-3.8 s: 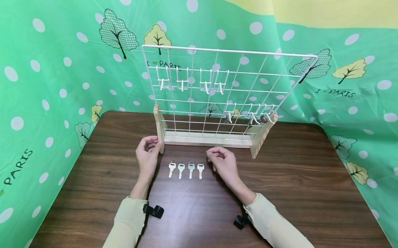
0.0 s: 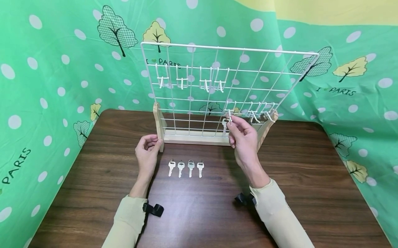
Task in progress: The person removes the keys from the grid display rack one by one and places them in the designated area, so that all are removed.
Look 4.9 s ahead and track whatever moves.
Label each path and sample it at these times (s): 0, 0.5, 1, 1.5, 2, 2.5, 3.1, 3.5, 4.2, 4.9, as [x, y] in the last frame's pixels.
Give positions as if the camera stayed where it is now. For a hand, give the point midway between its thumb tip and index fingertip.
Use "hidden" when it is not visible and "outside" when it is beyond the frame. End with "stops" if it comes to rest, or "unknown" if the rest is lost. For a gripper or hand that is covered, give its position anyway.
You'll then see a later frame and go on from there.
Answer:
silver key with ring: [225, 125] [228, 127] [228, 128] [229, 128] [229, 131] [224, 140] [221, 150] [219, 157] [214, 162] [210, 165]
right hand: [235, 120] [238, 121] [236, 122] [239, 124] [239, 127] [235, 136] [232, 147] [230, 154] [225, 159] [221, 162]

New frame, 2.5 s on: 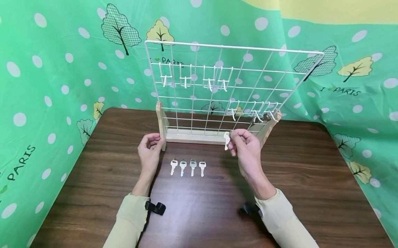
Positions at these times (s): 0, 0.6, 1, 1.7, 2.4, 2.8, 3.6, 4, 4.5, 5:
silver key with ring: [227, 139] [224, 150] [221, 156] [217, 161] [213, 164] stops
right hand: [238, 135] [234, 147] [232, 154] [227, 158] [223, 162] stops

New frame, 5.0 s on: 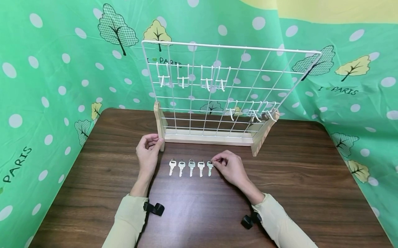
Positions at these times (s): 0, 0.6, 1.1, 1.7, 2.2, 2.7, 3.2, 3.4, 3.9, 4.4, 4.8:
right hand: [219, 163] [219, 162] [220, 161] [221, 160] [225, 154] [233, 145] [244, 136] [247, 134] [254, 130] [253, 128] [256, 126]

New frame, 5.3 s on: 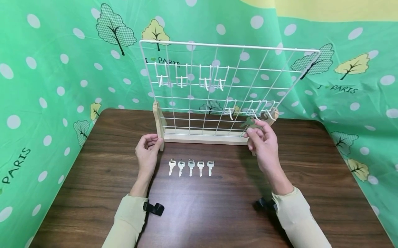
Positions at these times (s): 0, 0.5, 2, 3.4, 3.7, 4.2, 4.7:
silver key with ring: [248, 123] [249, 128] [254, 134] [232, 150] [227, 154] [222, 162] [221, 164]
right hand: [256, 126] [258, 127] [265, 128] [239, 147] [235, 151] [229, 159] [228, 162]

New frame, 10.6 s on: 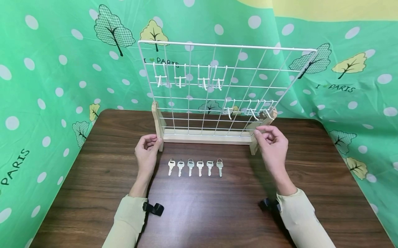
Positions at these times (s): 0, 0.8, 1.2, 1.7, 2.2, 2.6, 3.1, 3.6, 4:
right hand: [263, 129] [272, 121] [268, 120] [267, 121] [267, 121] [267, 121] [269, 114] [272, 116] [274, 118]

